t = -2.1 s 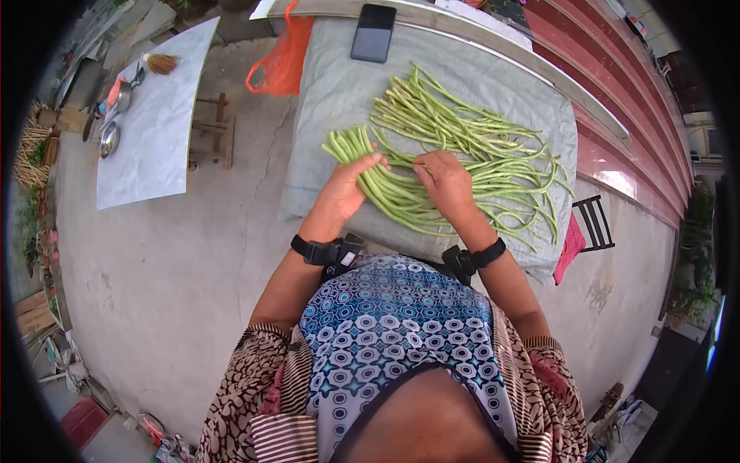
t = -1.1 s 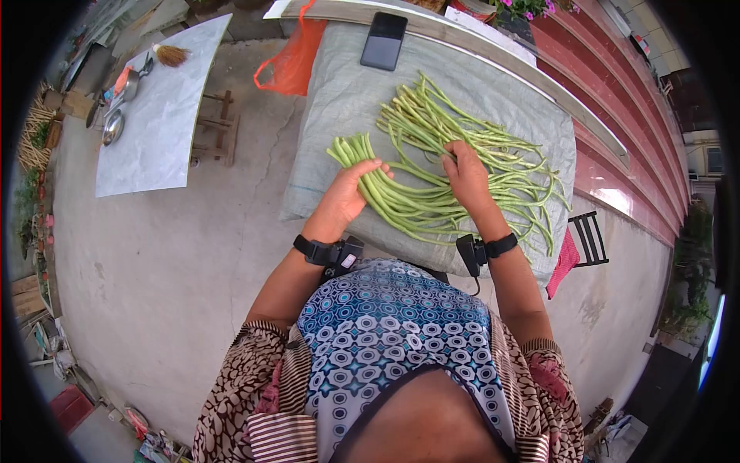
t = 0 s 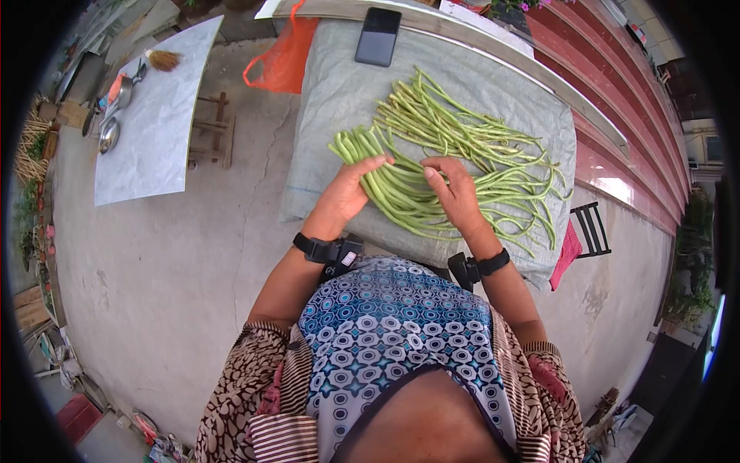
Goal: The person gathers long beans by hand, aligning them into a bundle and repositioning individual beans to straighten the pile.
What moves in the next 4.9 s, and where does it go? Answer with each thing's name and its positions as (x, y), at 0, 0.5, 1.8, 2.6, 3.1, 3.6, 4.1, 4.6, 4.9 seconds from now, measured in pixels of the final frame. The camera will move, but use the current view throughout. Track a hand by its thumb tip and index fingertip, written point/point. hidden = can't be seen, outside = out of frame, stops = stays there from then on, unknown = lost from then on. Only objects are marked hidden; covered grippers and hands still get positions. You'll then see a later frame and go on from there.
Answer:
bundle of green long beans: (416, 200) (456, 141) (466, 159) (455, 157) stops
single green long bean: hidden hidden hidden hidden hidden (454, 175) (434, 213) (419, 223) (416, 224)
left hand: (379, 158)/(387, 152) (429, 91)/(439, 89) (409, 113)/(414, 117) (354, 127)/(355, 140) (343, 148)/(347, 149) (368, 163)/(368, 162) (372, 149)/(374, 158) (357, 166)/(364, 177) (365, 170)/(370, 178)
right hand: (424, 175)/(427, 163) (434, 229)/(417, 220) (560, 193)/(570, 197) (441, 188)/(436, 174) (450, 175)/(451, 163) (433, 172)/(439, 164) (404, 209)/(410, 201) (509, 215)/(510, 210) (429, 205)/(426, 193)

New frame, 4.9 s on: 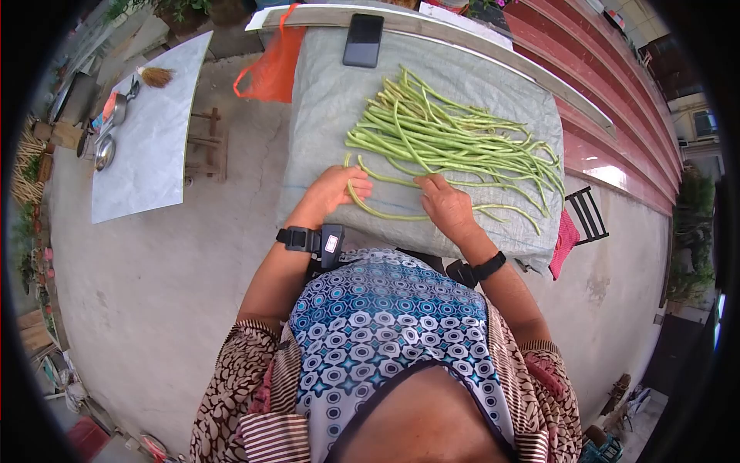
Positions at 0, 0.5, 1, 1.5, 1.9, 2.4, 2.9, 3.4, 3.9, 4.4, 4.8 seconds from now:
bundle of green long beans: (445, 148) (445, 148) (445, 148) (445, 148) (445, 148) (445, 148) (445, 148) (445, 148) (419, 198) (412, 199) (411, 202)
single green long bean: (414, 218) (411, 216) (420, 219) (416, 219) (419, 217) (422, 220) (425, 221) (432, 216) hidden hidden hidden
single green long bean: (430, 188) (424, 199) (426, 195) (426, 200) (429, 202) (428, 204) (427, 204) (433, 199) hidden hidden hidden
left hand: (359, 168)/(365, 177) (358, 157)/(370, 164) (357, 155)/(371, 158) (352, 156)/(370, 159) (353, 157)/(364, 165) (352, 162)/(361, 163) (348, 166)/(356, 163) (349, 156)/(356, 161) (337, 154)/(341, 160) (342, 151)/(348, 157) (363, 146)/(374, 143)
right hand: (425, 196)/(421, 185) (402, 194)/(403, 186) (422, 169)/(427, 162) (412, 192)/(411, 184) (418, 197)/(416, 188) (421, 172)/(421, 166) (417, 173)/(420, 166) (445, 182)/(447, 172) (487, 184)/(495, 186) (453, 168)/(454, 156) (447, 162)/(447, 154)

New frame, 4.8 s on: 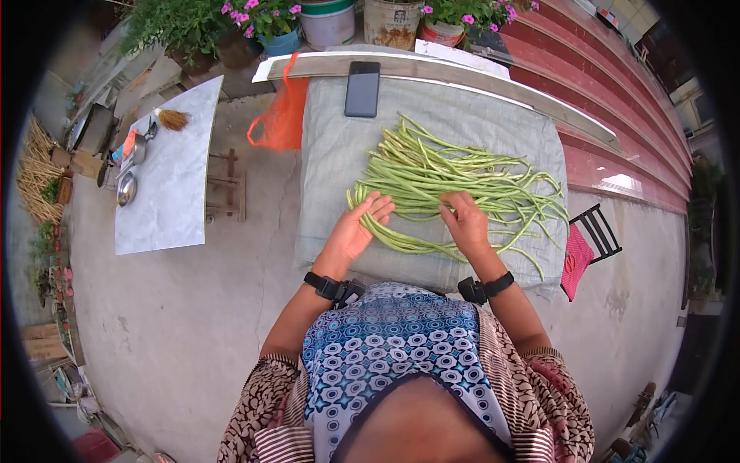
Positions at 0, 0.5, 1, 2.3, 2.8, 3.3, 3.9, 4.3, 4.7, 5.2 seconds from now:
left hand: (367, 199)/(377, 194) (358, 204)/(360, 209) (347, 210)/(351, 214) (365, 194)/(372, 189) (364, 194)/(370, 197) (352, 200)/(358, 203) (356, 203)/(361, 203) (360, 194)/(368, 189) (359, 205)/(365, 210) (358, 202)/(366, 200)
right hand: (443, 209)/(443, 201) (468, 231)/(472, 227) (542, 213)/(541, 199) (433, 218)/(428, 209) (436, 240)/(438, 234) (561, 209)/(562, 202) (424, 209)/(419, 200) (412, 229)/(408, 220) (428, 223)/(428, 216) (417, 214)/(417, 207)

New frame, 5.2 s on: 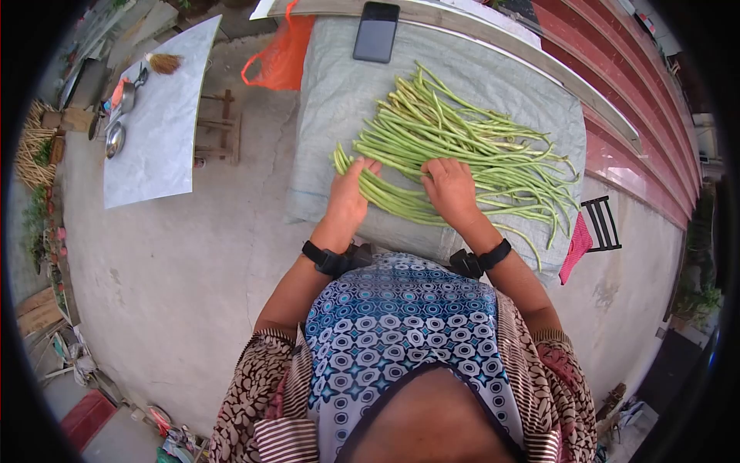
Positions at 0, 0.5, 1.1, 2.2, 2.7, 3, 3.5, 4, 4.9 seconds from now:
bundle of green long beans: (416, 207) (417, 207) (419, 205) (417, 197) (417, 196) (415, 196) (418, 198) (429, 199) (429, 215)
left hand: (359, 158)/(368, 156) (369, 159)/(370, 156) (375, 153)/(376, 151) (384, 146)/(391, 138) (385, 162)/(390, 132) (382, 165)/(387, 133) (386, 147)/(392, 146) (379, 155)/(380, 160) (380, 166)/(383, 165)
right hand: (425, 179)/(426, 171) (422, 182)/(421, 169) (425, 171)/(425, 160) (412, 177)/(413, 163) (393, 177)/(399, 168) (393, 175)/(397, 172) (399, 186)/(408, 155) (444, 195)/(459, 185) (435, 173)/(440, 164)

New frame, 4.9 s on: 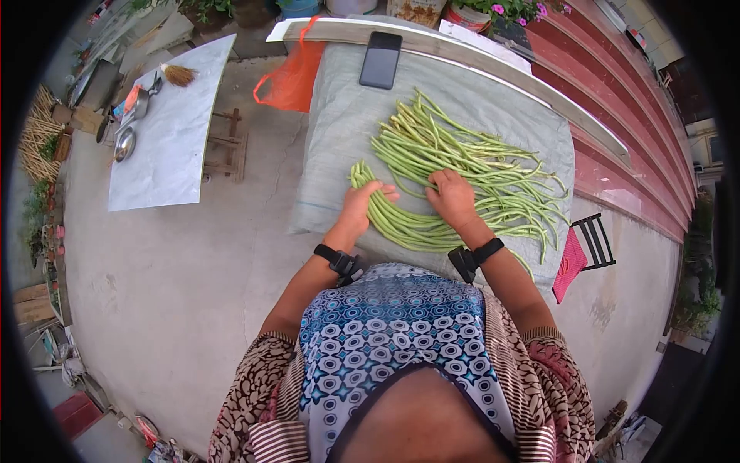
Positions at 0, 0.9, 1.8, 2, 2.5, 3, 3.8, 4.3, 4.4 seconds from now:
bundle of green long beans: (423, 229) (425, 233) (437, 232) (432, 233) (428, 232) (427, 227) (426, 227) (460, 187) (467, 172)
left hand: (379, 183)/(382, 183) (372, 183)/(381, 181) (378, 180)/(376, 178) (377, 180)/(378, 179) (379, 180)/(381, 180) (377, 184)/(378, 174) (376, 187)/(377, 180) (413, 140)/(412, 129) (430, 122)/(429, 113)
right hand: (429, 190)/(434, 182) (411, 209)/(410, 202) (481, 216)/(487, 217) (465, 205)/(466, 197) (431, 204)/(429, 193) (430, 213)/(421, 202) (420, 215)/(418, 204) (511, 201)/(505, 202) (513, 219)/(501, 228)

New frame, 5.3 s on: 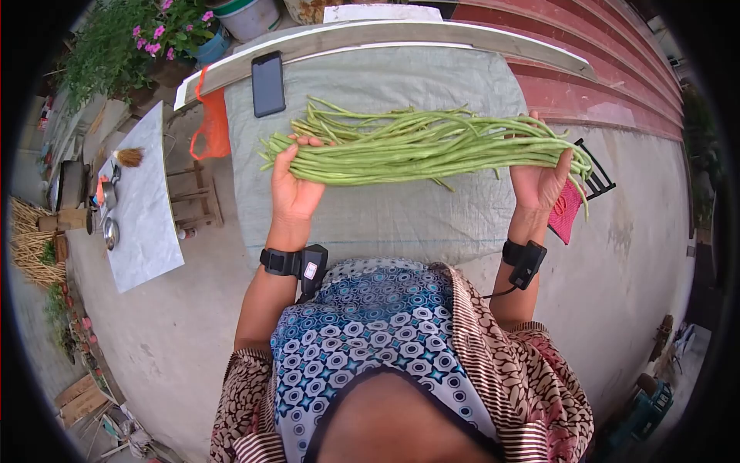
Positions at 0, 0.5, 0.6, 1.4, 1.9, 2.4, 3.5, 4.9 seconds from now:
bundle of green long beans: (410, 159) (393, 166) (390, 164) (374, 154) stops
single green long bean: hidden hidden hidden hidden hidden hidden (353, 165) (356, 199)
left hand: (294, 148)/(291, 136) (301, 157)/(306, 154) (299, 153)/(304, 152) (308, 183)/(284, 182) (310, 161)/(296, 162) (309, 179)/(288, 176) (269, 177)/(282, 189) (272, 166)/(299, 151)
right hand: (572, 151)/(541, 118) (499, 149)/(507, 145) (494, 151)/(507, 144) (428, 175)/(440, 144) (363, 145)/(348, 127) (353, 154)/(342, 130) (466, 109)/(465, 93) (363, 200)/(359, 192)

